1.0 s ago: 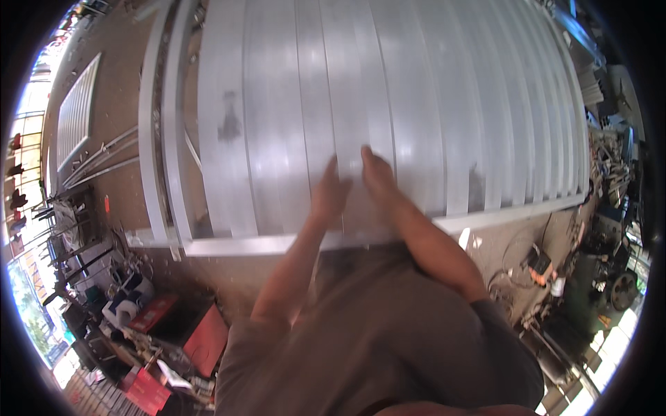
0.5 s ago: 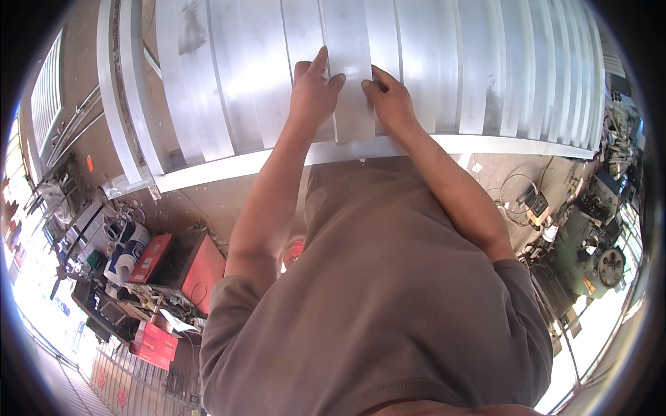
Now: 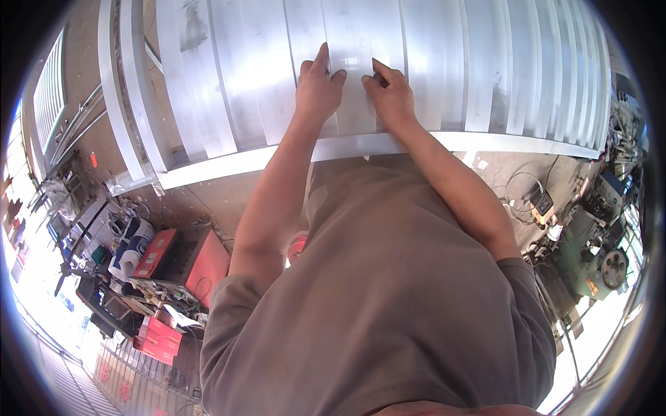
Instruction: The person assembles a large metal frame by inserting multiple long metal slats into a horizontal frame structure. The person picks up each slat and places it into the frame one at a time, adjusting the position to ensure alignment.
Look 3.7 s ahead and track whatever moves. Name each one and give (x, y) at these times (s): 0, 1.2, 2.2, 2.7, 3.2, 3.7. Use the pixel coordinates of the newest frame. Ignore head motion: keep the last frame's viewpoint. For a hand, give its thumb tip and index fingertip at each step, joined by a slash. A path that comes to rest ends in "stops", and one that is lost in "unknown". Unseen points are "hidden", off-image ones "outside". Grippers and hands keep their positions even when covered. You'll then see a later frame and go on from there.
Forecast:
long silver metal slat: (350, 44) outside hidden hidden hidden hidden
long silver metal slat: hidden hidden (603, 79) (603, 79) (603, 79) (592, 97)
left hand: (343, 74)/(321, 48) (398, 189)/(400, 182) (514, 224)/(514, 220) (546, 215)/(543, 210) (576, 192)/(573, 183) (604, 137)/(593, 123)
right hand: (364, 79)/(373, 64) (428, 183)/(425, 184) (492, 250)/(496, 241) (527, 233)/(527, 230) (575, 210)/(573, 205) (600, 157)/(598, 151)

